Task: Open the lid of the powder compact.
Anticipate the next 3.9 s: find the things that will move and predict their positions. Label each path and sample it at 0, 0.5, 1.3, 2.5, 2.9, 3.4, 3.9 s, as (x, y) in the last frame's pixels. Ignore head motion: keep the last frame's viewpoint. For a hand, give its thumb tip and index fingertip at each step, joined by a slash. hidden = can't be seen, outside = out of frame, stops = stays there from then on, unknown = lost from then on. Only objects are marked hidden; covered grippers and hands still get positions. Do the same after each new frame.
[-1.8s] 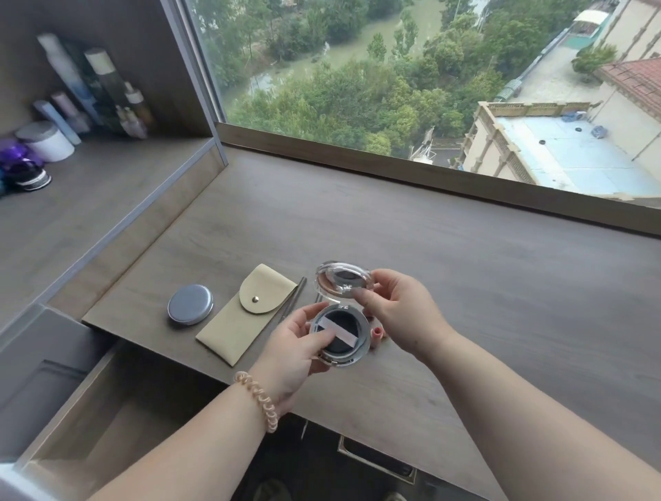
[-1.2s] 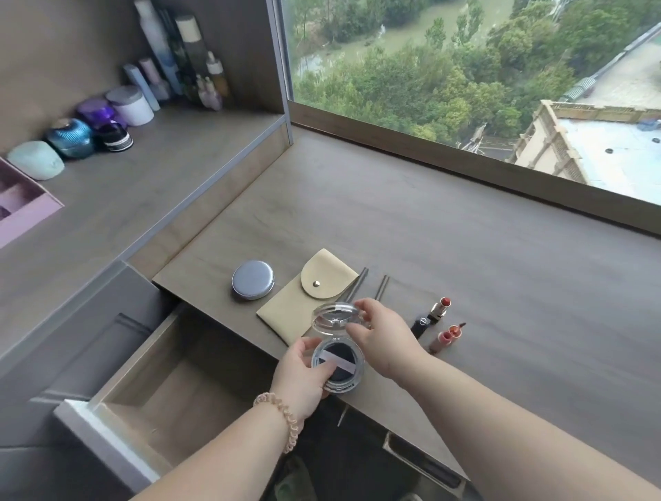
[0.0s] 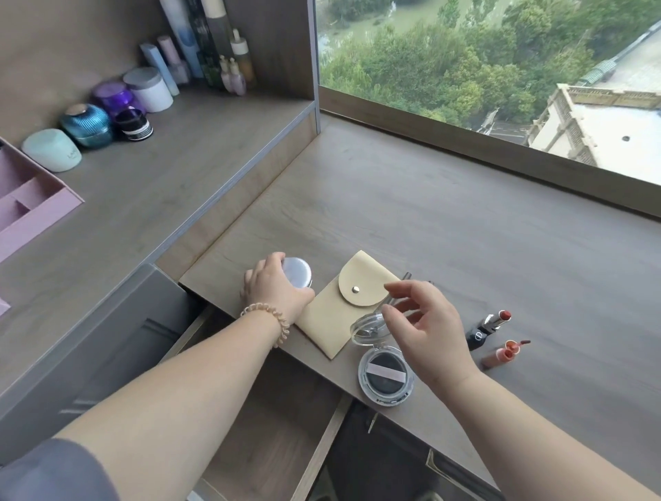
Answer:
silver compact with pale lavender puff: (293, 274) (403, 264) (473, 276) (460, 294) (451, 331) (445, 411) (439, 412)
left hand: (305, 287)/(282, 253) (400, 265)/(404, 241) (522, 284)/(473, 248) (484, 308)/(501, 257) (456, 351)/(458, 282) (363, 306)/(365, 293) (394, 279)/(384, 284)
right hand: (384, 306)/(382, 288) (396, 276)/(405, 258) (489, 298)/(472, 277) (537, 232)/(501, 210) (498, 265)/(504, 281) (460, 347)/(456, 350) (464, 341)/(460, 335)

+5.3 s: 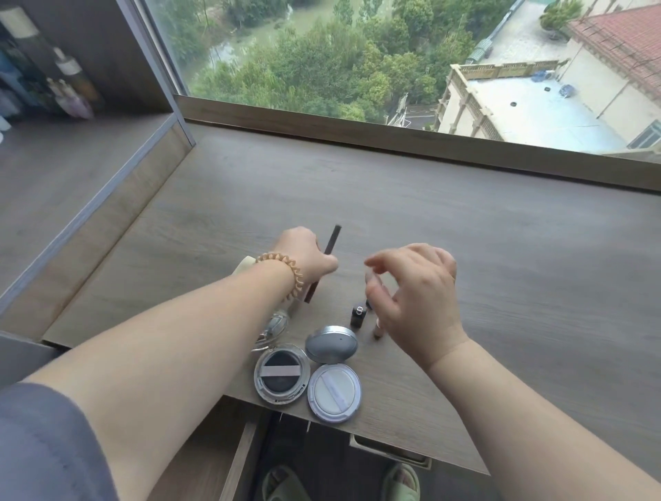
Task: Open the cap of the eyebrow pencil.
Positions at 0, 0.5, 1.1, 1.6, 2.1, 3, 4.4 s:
slim grey eyebrow pencil: (323, 262) (382, 220) (482, 210) (335, 269) (325, 287) stops
short grey pencil cap: hidden hidden (242, 243) (300, 288) (318, 302) stops
brown-grey eyebrow pencil: (283, 288) (283, 288) (283, 288) (283, 288) (283, 288) (349, 198) (319, 248)
left hand: (331, 260)/(318, 266) (363, 242)/(334, 278) (248, 242)/(248, 278) (311, 282)/(303, 286) (314, 291)/(300, 281) (320, 233)/(318, 235) (274, 263)/(274, 272)
right hand: (371, 268)/(368, 264) (384, 172)/(372, 203) (481, 182)/(467, 204) (323, 245)/(338, 233) (340, 252)/(343, 255) (333, 176)/(327, 210) (305, 231)/(309, 252)

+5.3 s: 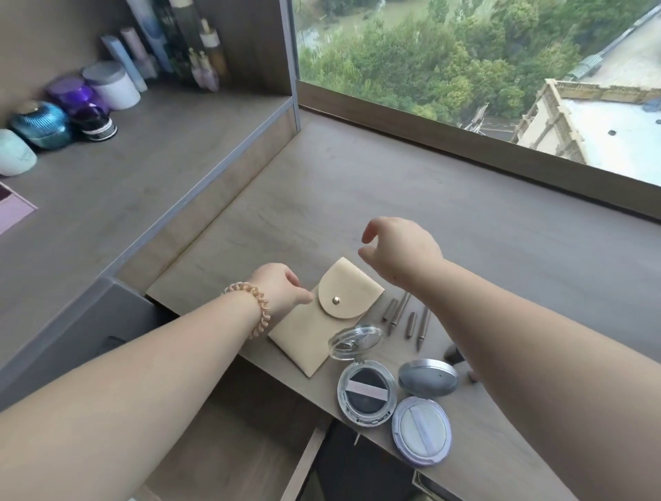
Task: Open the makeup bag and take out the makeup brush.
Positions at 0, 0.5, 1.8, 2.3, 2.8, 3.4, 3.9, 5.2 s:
beige snap pouch: (325, 316) (315, 314) (357, 280) (371, 281) (363, 296) (361, 296) (362, 306) (343, 330)
bunch of makeup brushes: hidden hidden (428, 236) (439, 228) (420, 219) (415, 240) (418, 233) (379, 236)
left hand: (314, 296)/(299, 286) (319, 302)/(305, 295) (328, 316)/(362, 297) (378, 287)/(407, 263) (383, 267)/(413, 283) (374, 268)/(408, 282) (374, 269)/(401, 283) (373, 314)/(389, 279)
right hand: (366, 243)/(365, 234) (320, 303)/(334, 268) (546, 76)/(526, 110) (458, 214)/(444, 219) (410, 253)/(419, 217) (391, 220)/(424, 225) (414, 207)/(438, 216) (373, 155)/(389, 175)

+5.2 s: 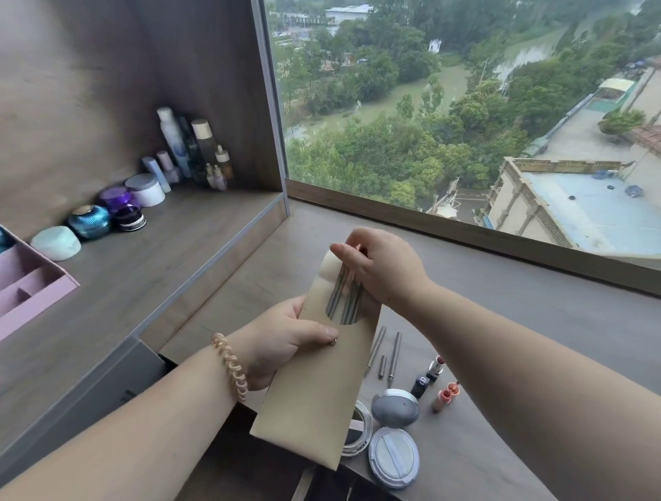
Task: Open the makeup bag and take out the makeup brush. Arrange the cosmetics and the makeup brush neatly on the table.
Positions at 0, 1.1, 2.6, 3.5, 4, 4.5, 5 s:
beige snap pouch: (320, 356) (296, 323) outside outside stops
bunch of makeup brushes: (346, 292) (317, 281) (658, 441) (655, 447) stops
coral lip gloss tube: (441, 401) (441, 401) (441, 401) (441, 401) (443, 400) (455, 398) outside
lip gloss applicator cap: (453, 389) (453, 389) (453, 389) (453, 389) (453, 389) (472, 397) outside
left hand: (335, 338)/(348, 317) (299, 318)/(304, 307) outside/(644, 481) (521, 458)/(512, 459) (459, 413)/(437, 392) (457, 391)/(456, 398) outside
right hand: (333, 241)/(346, 251) (424, 288)/(422, 292) outside (560, 451)/(558, 451) (464, 404)/(458, 380) (469, 399)/(471, 398) outside

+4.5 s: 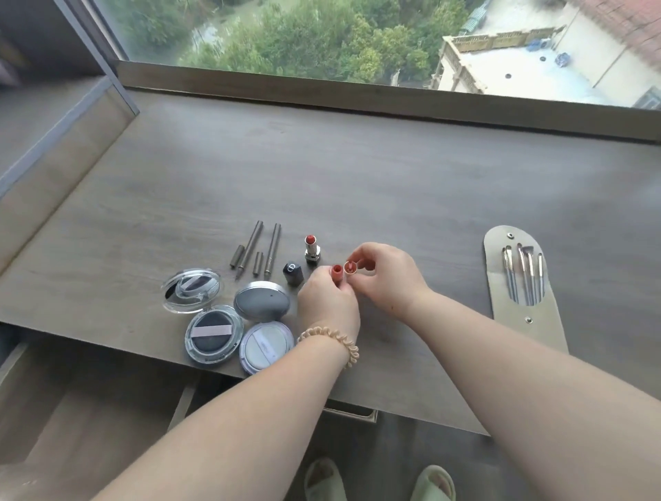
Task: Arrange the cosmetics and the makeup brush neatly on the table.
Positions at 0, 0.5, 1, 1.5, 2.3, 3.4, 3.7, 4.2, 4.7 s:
coral lip gloss tube: (337, 274) (605, 301) (602, 315) stops
lip gloss applicator cap: (351, 269) (629, 309) (627, 320) stops
red lipstick in silver and black tube: (312, 249) (312, 249) (312, 249) (312, 249) (316, 243) outside outside outside outside
black lipstick cap: (293, 274) (293, 274) (293, 274) (293, 274) hidden outside (643, 353) stops
left hand: (334, 266)/(337, 274) (616, 295)/(594, 309) (618, 314)/(591, 318) (506, 308)/(491, 294) (296, 283)/(296, 292) outside outside (657, 374)/(640, 351) (331, 373)/(317, 365)
right hand: (348, 272)/(348, 269) (620, 305)/(627, 310) (616, 322)/(626, 316) (625, 297)/(617, 274) (314, 252)/(310, 247) outside outside outside (376, 379)/(376, 326)

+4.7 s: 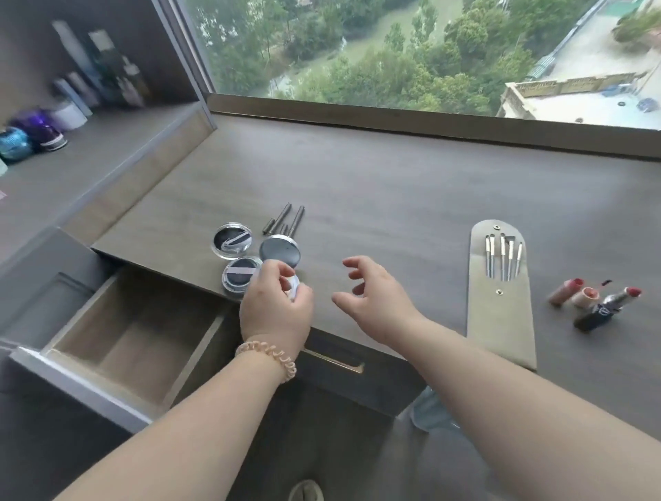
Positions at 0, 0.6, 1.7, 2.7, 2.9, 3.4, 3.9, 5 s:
clear-lidded compact with black puff: (242, 276) (242, 277) (348, 251) outside outside outside outside hidden
silver compact with pale lavender puff: (288, 282) (277, 287) (401, 271) outside outside outside outside hidden
left hand: (301, 282)/(291, 273) (223, 249)/(215, 243) (333, 214)/(332, 208) (660, 321)/outside (656, 319)/outside outside/(648, 277) (508, 273)/(497, 248) (275, 228)/(258, 228)
right hand: (333, 292)/(342, 262) (269, 245)/(278, 238) (446, 229)/(434, 227) outside outside outside (621, 269)/(608, 242) (274, 224)/(287, 222)

